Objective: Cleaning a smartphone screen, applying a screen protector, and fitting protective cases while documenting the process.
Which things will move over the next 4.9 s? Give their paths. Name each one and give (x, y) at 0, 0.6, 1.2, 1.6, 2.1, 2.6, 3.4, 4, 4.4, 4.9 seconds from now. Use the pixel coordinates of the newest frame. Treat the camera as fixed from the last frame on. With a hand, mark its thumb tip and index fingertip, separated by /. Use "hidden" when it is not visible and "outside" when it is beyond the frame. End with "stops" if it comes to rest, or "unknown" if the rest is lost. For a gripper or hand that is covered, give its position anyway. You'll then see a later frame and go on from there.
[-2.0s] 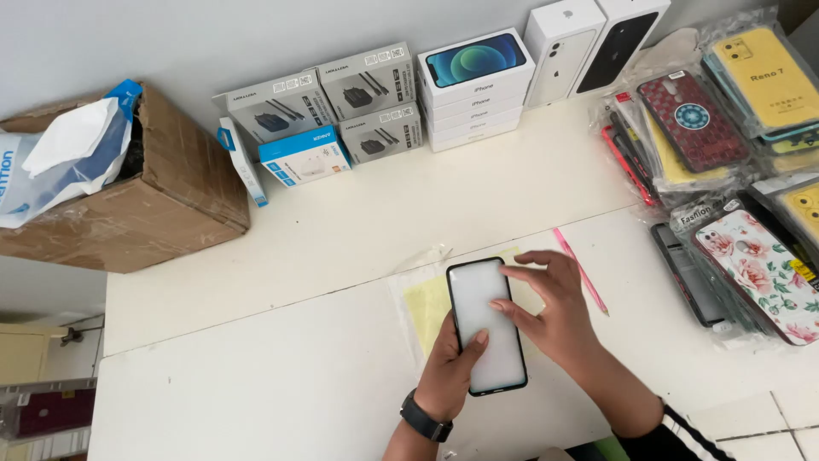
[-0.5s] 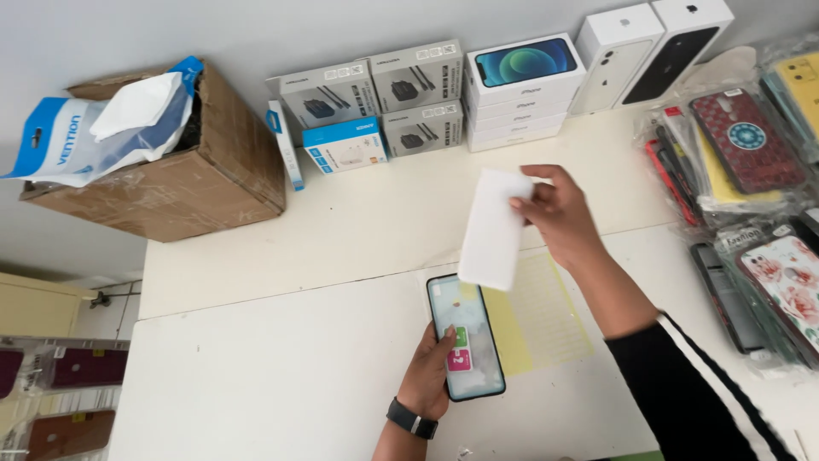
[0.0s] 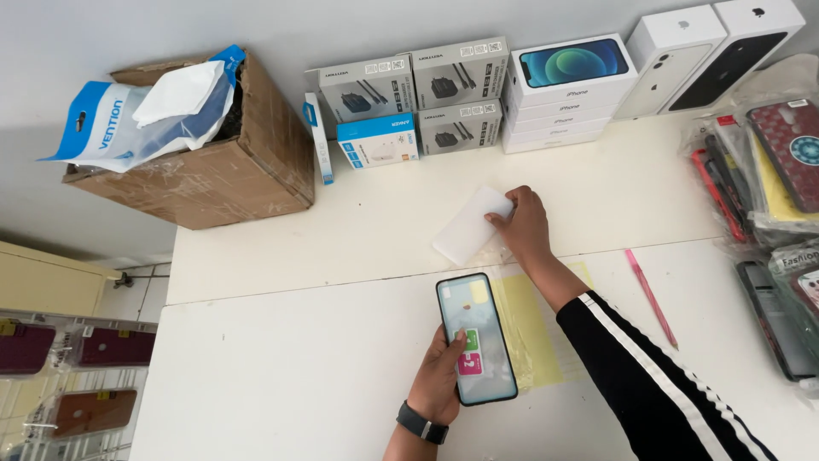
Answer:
black-rimmed light blue cartoon phone case: (476, 338) (494, 331) (501, 335) (476, 332) (474, 323) (485, 327) (481, 333) (482, 336) (490, 343) (489, 342)
green and pink wipe packets: (468, 352) (485, 348) (497, 359) (504, 233) (492, 238) stops
clear blue-edged screen protector: (476, 338) (493, 332) (502, 336) (476, 332) (474, 323) (485, 328) (482, 335) (483, 338) (491, 344) (490, 343)
left hand: (463, 330)/(470, 316) (478, 321)/(487, 306) (471, 321)/(492, 310) (453, 320)/(462, 306) (454, 313)/(464, 298) (435, 309)/(483, 292) (440, 314)/(481, 299) (442, 315)/(490, 304) (453, 319)/(504, 315) (452, 316)/(501, 312)
right hand: (489, 217)/(508, 199) (495, 346)/(497, 314) (502, 359)/(515, 344) (507, 233)/(523, 220) (479, 263)/(480, 261) (479, 325)/(488, 267) (494, 290)/(489, 275) (481, 313)/(492, 281) (471, 322)/(462, 291) (473, 314)/(468, 288)

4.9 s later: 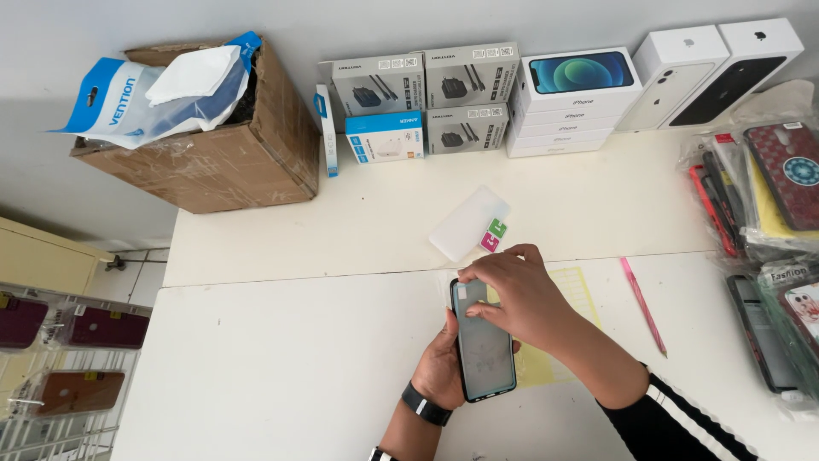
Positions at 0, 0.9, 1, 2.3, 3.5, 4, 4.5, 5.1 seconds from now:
black-rimmed light blue cartoon phone case: (484, 337) (465, 330) (464, 329) (471, 323) (495, 264) (458, 248) (437, 230) (437, 230)
clear blue-edged screen protector: (485, 337) (466, 330) (466, 329) (473, 207) (479, 200) stops
clear plastic packaging bag: (498, 332) (498, 332) (498, 332) (498, 332) (468, 337) (427, 319) (415, 326) (435, 318)
left hand: (449, 309)/(497, 308) (428, 307)/(465, 301) (428, 306)/(471, 296) (428, 290)/(488, 290) (449, 337)/(435, 299) (403, 329)/(399, 307) (402, 333)/(388, 312) (425, 329)/(406, 304)
right hand: (469, 309)/(466, 283) (478, 316)/(485, 283) (478, 320)/(484, 285) (488, 201)/(515, 201) (507, 313)/(511, 321) (489, 298)/(477, 301) (452, 287)/(450, 275) (490, 365)/(496, 334)

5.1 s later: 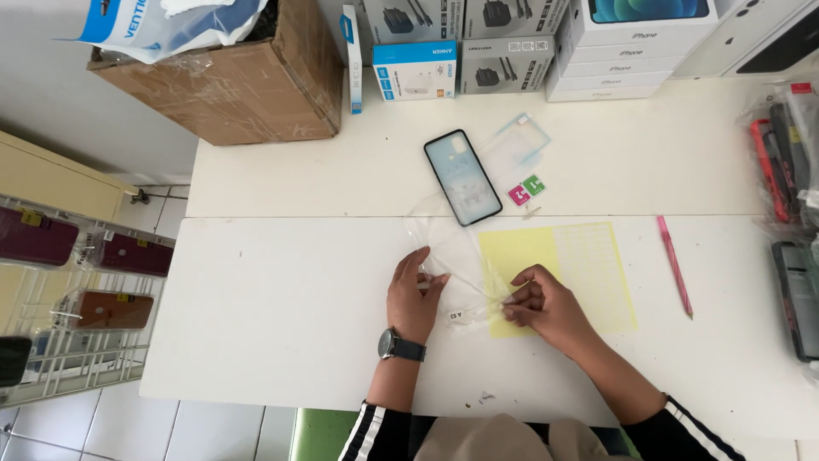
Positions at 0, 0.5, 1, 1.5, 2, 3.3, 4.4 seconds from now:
clear plastic packaging bag: (454, 266) (520, 257) (453, 280) (442, 280) stops
pink pen: (676, 266) (676, 266) (680, 259) (654, 231) (618, 225) (610, 224) (604, 239)
left hand: (444, 276)/(426, 250) (497, 278)/(490, 232) (439, 264)/(405, 231) (569, 348)/(564, 298) (568, 358)/(562, 298) (568, 359)/(561, 296) (565, 351)/(558, 294)
right hand: (507, 316)/(516, 287) (545, 236)/(530, 229) (679, 268)/(692, 275) (601, 234)/(631, 230) (573, 210)/(592, 230) (574, 211)/(590, 231) (591, 252)/(611, 238)

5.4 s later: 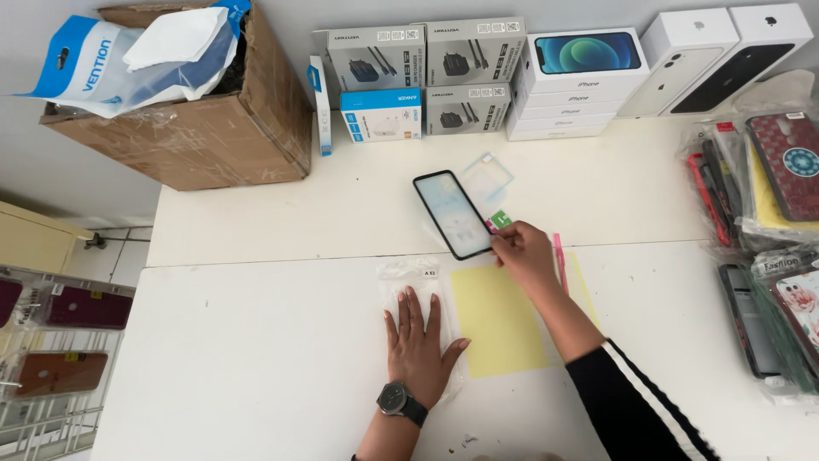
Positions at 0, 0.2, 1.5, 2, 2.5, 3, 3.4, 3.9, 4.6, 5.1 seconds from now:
black-rimmed light blue cartoon phone case: (453, 214) (454, 243) (456, 314) (457, 313) (441, 318) (431, 315) (435, 315) (450, 324) (455, 325) (469, 342)
white translucent foam sheet: (479, 196) (479, 196) (479, 196) (479, 196) (479, 196) (454, 207) (506, 241) (500, 230) (583, 357) (460, 352)
green and pink wipe packets: (498, 222) (498, 222) (493, 231) (465, 310) (440, 326) (432, 322) (434, 323) (448, 332) (452, 334) hidden
left hand: (467, 339)/(434, 295) (460, 328)/(416, 283) (463, 322)/(455, 296) (429, 305)/(425, 301) (445, 324)/(439, 301) (436, 320)/(429, 297) (438, 320)/(432, 298) (453, 328)/(439, 295) (413, 310)/(428, 288) (459, 338)/(448, 298)
right hand: (494, 243)/(493, 245) (503, 271)/(502, 275) (493, 238)/(507, 223) (471, 301)/(468, 297) (470, 247)/(480, 237) (474, 216)/(495, 197) (532, 197)/(530, 197) (548, 243)/(553, 241) (662, 296)/(649, 268) (475, 288)/(480, 278)

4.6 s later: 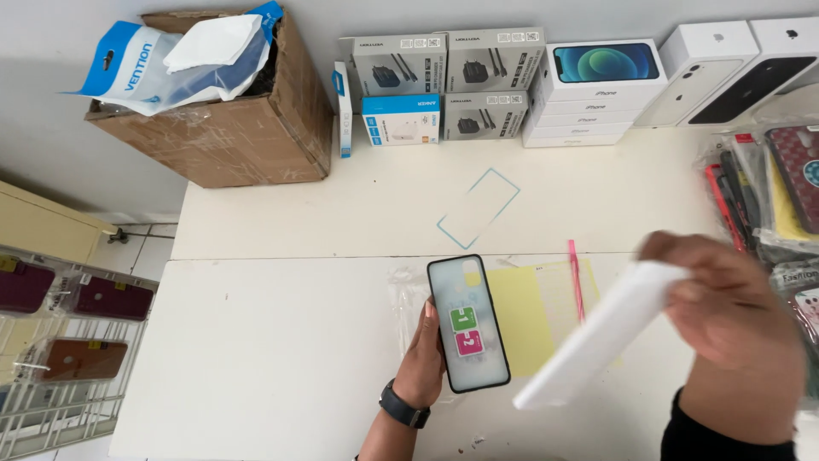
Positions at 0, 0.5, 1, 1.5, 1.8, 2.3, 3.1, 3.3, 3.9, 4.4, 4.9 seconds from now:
black-rimmed light blue cartoon phone case: (468, 323) (483, 340) (481, 337) (479, 335) (445, 328) (413, 325) (435, 327) (436, 326) (446, 319) (471, 330) (481, 337)
white translucent foam sheet: (599, 336) (481, 338) (477, 335) (476, 335) (473, 225) (451, 227) (463, 233) stops
green and pink wipe packets: (466, 330) hidden hidden hidden (448, 335) (415, 331) (436, 334) (437, 333) (447, 324) (473, 336) (482, 346)
clear blue-edged screen protector: (479, 209) (479, 209) (479, 209) (479, 209) (479, 209) (479, 209) (491, 191) (490, 195) (547, 136) (474, 338) (482, 345)
left hand: (428, 306)/(443, 287) (474, 334)/(463, 296) (474, 337)/(464, 298) (457, 322)/(465, 299) (437, 316)/(433, 296) (412, 318)/(400, 304) (436, 320)/(422, 299) (438, 319)/(423, 300) (446, 313)/(435, 293) (451, 319)/(453, 295) (481, 337)/(467, 304)
right hand: (676, 295)/(664, 267) (490, 287)/(495, 278) (483, 290)/(490, 276) (480, 293)/(496, 282) (506, 198)/(521, 196) (471, 206)/(488, 206) (490, 201)/(525, 164) (494, 205)/(523, 169) (579, 136)/(611, 118) (482, 310)/(482, 272) (485, 307)/(496, 282)

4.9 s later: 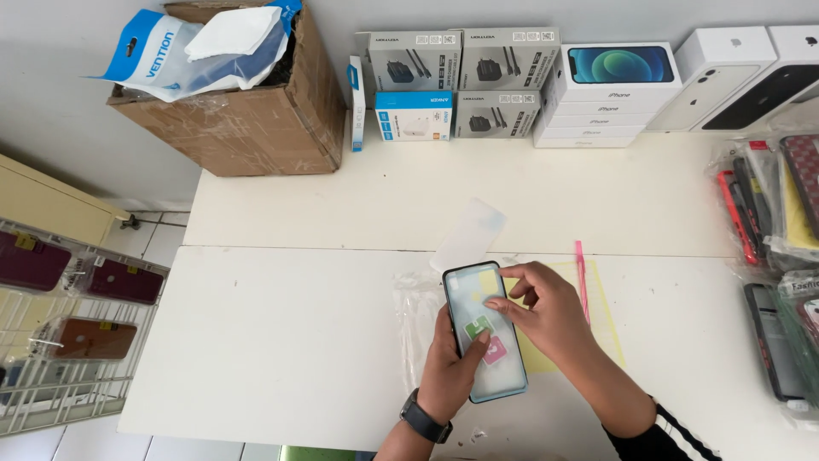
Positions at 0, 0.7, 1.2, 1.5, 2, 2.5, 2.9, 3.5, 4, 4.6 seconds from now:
black-rimmed light blue cartoon phone case: (485, 332) (462, 294) (452, 299) (442, 299) (446, 297) (485, 311) (502, 318) (472, 310) (465, 320) (475, 328)
white translucent foam sheet: (470, 234) (470, 234) (470, 234) (483, 223) (534, 226) (500, 308) (520, 312) (488, 303) hidden hidden
green and pink wipe packets: (485, 341) (465, 304) (453, 308) (443, 309) (447, 306) hidden hidden hidden hidden hidden
clear blue-edged screen protector: (488, 333) (470, 289) (457, 293) (442, 291) (442, 290) hidden hidden hidden hidden hidden
left hand: (484, 332)/(472, 299) (474, 329)/(445, 286) (458, 323)/(439, 289) (447, 323)/(426, 292) (451, 320)/(430, 288) (460, 324)/(462, 298) (487, 340)/(479, 305) (470, 330)/(454, 300) (470, 317)/(474, 296) (479, 328)/(475, 304)
right hand: (490, 303)/(501, 278) (493, 331)/(491, 305) (494, 247)/(511, 227) (480, 242)/(504, 213) (575, 207)/(585, 173) (496, 271)/(492, 252) (507, 268)/(508, 247) (495, 354)/(498, 323) (502, 345)/(507, 328) (550, 280)/(552, 271)

